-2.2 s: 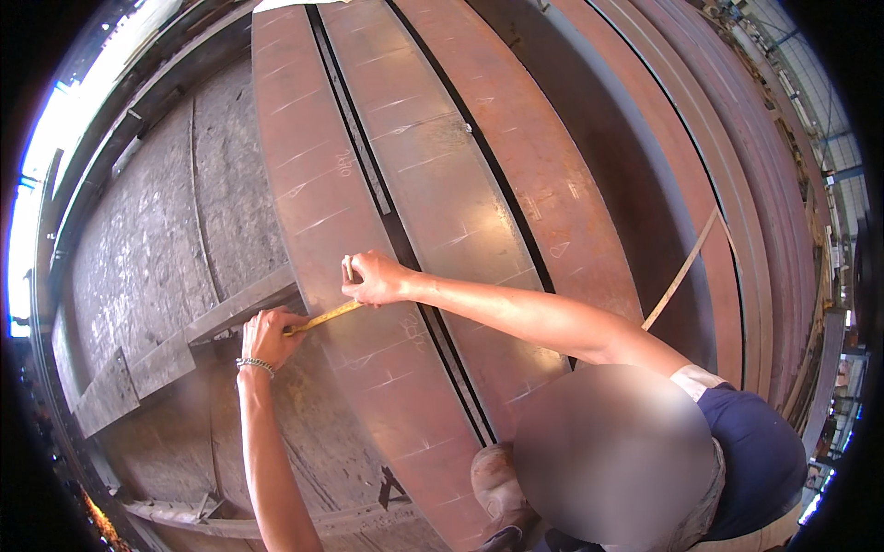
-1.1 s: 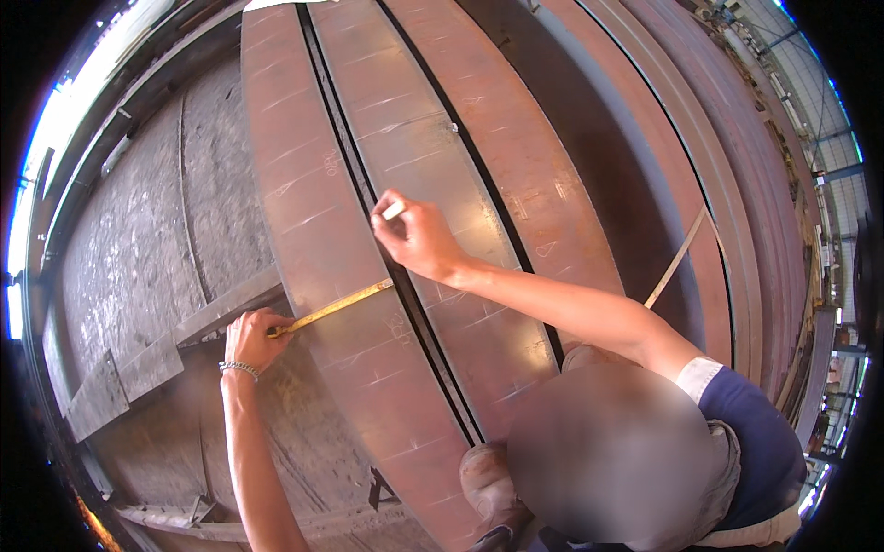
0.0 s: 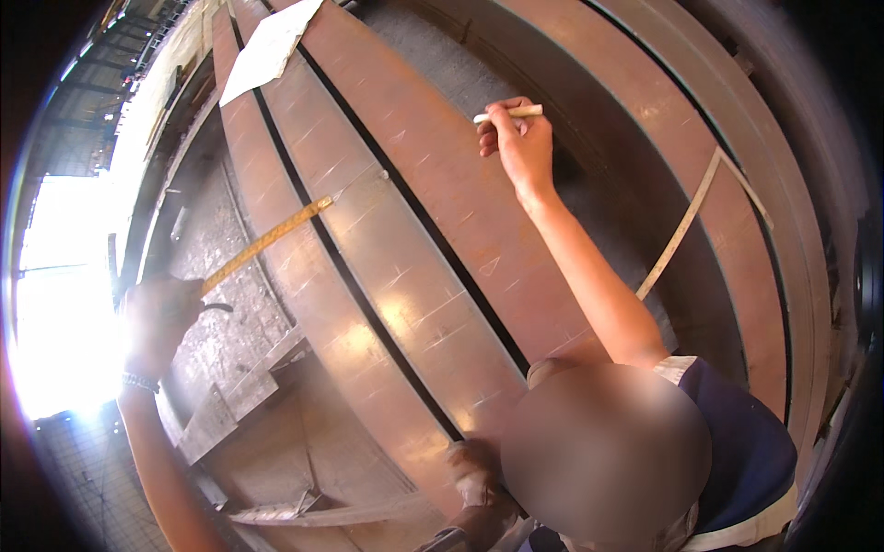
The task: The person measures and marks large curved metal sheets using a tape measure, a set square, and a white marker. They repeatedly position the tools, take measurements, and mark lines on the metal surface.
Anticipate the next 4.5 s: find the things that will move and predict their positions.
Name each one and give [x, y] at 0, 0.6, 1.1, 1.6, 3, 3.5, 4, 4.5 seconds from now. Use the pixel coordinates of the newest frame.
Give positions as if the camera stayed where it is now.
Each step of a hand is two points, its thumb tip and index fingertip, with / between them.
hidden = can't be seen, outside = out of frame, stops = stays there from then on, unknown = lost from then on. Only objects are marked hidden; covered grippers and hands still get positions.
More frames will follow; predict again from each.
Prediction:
yellow tape measure: [193, 293] [194, 258] [289, 300] [293, 301] [294, 310] stops
white marker: [508, 113] [581, 56] [553, 74] [483, 23] [297, 175] [307, 258] [315, 266] [310, 270]
left hand: [192, 307]/[190, 285] [199, 268]/[197, 251] [295, 301]/[292, 296] [298, 302]/[296, 296] [302, 313]/[300, 307] stops
right hand: [492, 105]/[491, 114] [564, 51]/[557, 57] [528, 72]/[530, 82] [452, 34]/[466, 38] [290, 189]/[299, 191] [303, 269]/[310, 272] [314, 279]/[320, 278] [306, 275]/[308, 270]

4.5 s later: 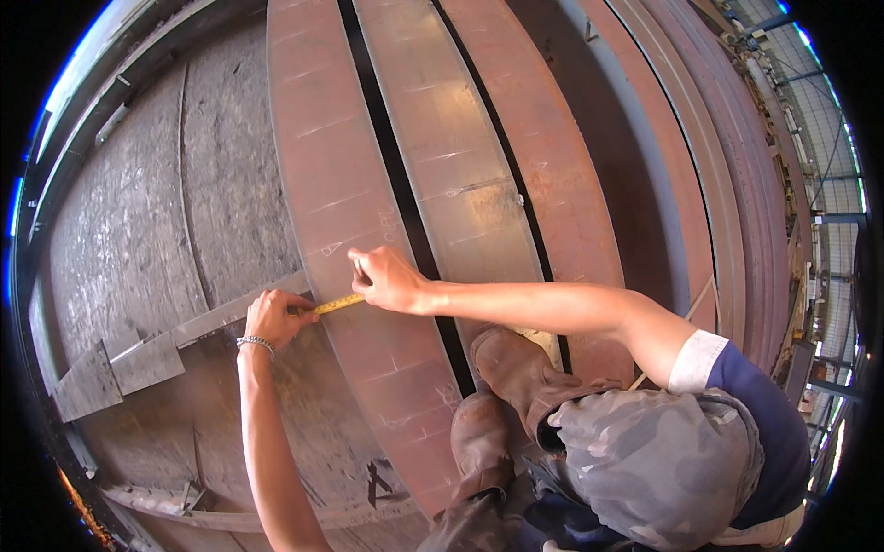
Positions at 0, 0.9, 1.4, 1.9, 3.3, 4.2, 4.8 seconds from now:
yellow tape measure: [300, 312] [285, 272] [282, 272] [281, 271] [282, 270] [290, 272] [291, 267]
white marker: [359, 268] [452, 170] [447, 173] [436, 177] [379, 184] [318, 231] [311, 235]
left hand: [317, 319]/[308, 307] [296, 275]/[291, 264] [296, 276]/[290, 265] [295, 275]/[290, 265] [296, 275]/[290, 266] stops
right hand: [351, 273]/[356, 266] [433, 168]/[438, 174] [428, 174]/[434, 179] [417, 183]/[422, 186] [364, 187]/[371, 184] [311, 248]/[322, 248] [309, 250]/[320, 245]

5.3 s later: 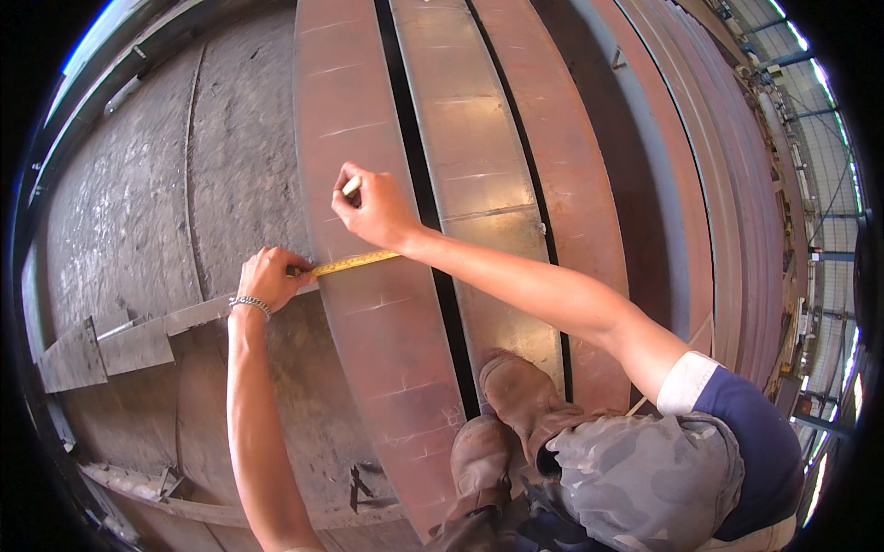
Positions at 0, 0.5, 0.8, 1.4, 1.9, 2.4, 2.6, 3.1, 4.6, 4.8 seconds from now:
yellow tape measure: [297, 272] [289, 254] [286, 241] [286, 239] [286, 237] [286, 239] [285, 239] [384, 248] [423, 282] [424, 281]
white marker: [351, 186] [411, 146] [415, 145] [371, 183] [362, 190] [352, 171] [385, 146] [553, 121] [502, 239] [499, 239]
left hand: [311, 279]/[304, 268] [304, 260]/[298, 251] [299, 246]/[294, 237] [299, 244]/[295, 235] [299, 244]/[295, 235] [300, 245]/[296, 235] [298, 244]/[293, 236] [397, 252]/[394, 241] [432, 285]/[428, 280] [431, 286]/[428, 279]
right hand: [335, 196]/[343, 196] [392, 151]/[397, 157] [396, 149]/[400, 156] [359, 194]/[366, 199] [351, 206]/[362, 209] [344, 177]/[351, 172] [372, 148]/[379, 147] [538, 111]/[538, 119] [492, 255]/[498, 258] [491, 255]/[497, 257]

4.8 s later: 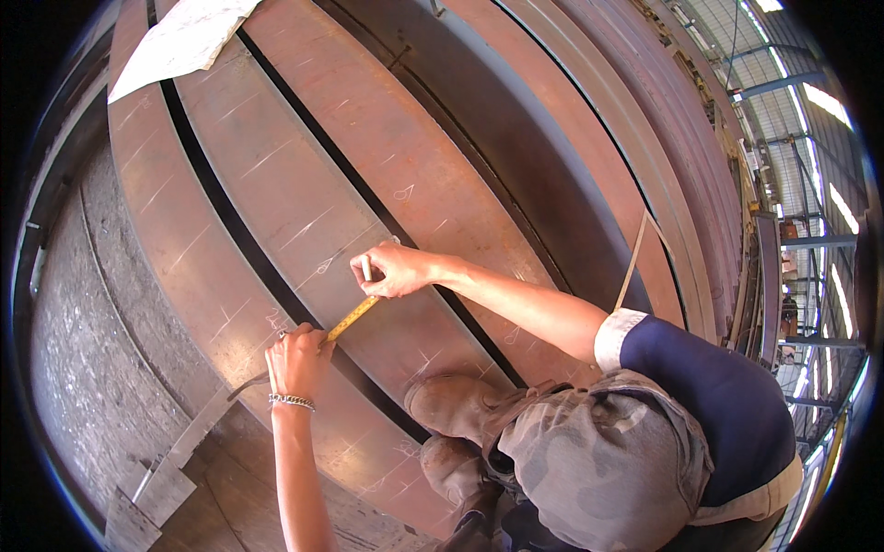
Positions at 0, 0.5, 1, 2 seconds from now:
yellow tape measure: [320, 344] [319, 343] [287, 311] [286, 310]
white marker: [366, 269] [383, 221] [399, 187] [398, 193]
left hand: [328, 344]/[323, 339] [328, 343]/[322, 337] [297, 309]/[291, 303] [296, 307]/[291, 301]
right hand: [365, 289]/[373, 288] [365, 227]/[372, 225] [380, 192]/[384, 195] [379, 199]/[386, 204]

